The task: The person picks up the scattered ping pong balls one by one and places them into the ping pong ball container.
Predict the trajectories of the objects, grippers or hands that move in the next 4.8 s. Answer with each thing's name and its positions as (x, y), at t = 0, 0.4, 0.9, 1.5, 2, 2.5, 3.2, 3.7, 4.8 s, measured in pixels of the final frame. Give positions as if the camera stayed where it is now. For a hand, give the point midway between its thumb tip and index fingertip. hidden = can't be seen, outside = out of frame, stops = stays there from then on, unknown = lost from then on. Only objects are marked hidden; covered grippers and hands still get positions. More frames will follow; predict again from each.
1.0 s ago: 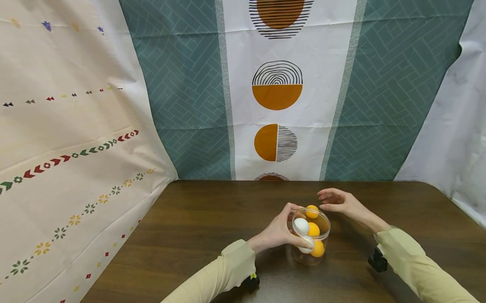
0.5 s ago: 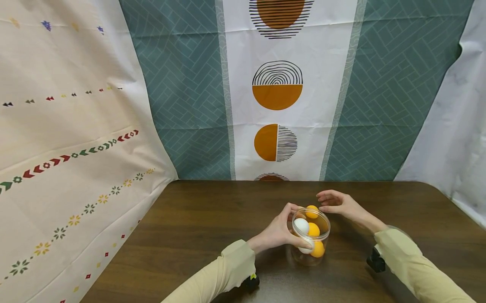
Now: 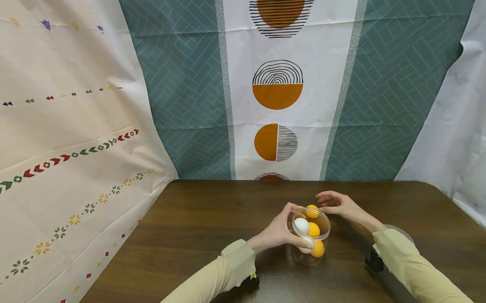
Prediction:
right hand: (317, 203) (316, 204) (315, 205) (313, 206) (312, 206) (310, 206) (309, 207) (308, 209) (313, 206)

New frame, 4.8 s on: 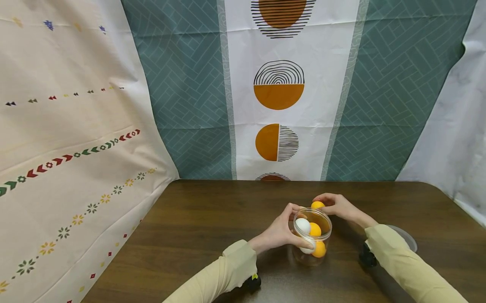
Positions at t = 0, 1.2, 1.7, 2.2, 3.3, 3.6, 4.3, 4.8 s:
orange ping pong ball: (317, 208) (322, 199) (321, 197) (319, 199) (320, 209) (320, 210) (320, 234) (320, 234)
right hand: (315, 206) (320, 198) (320, 196) (317, 197) (319, 207) (319, 209) (319, 204) (319, 203)

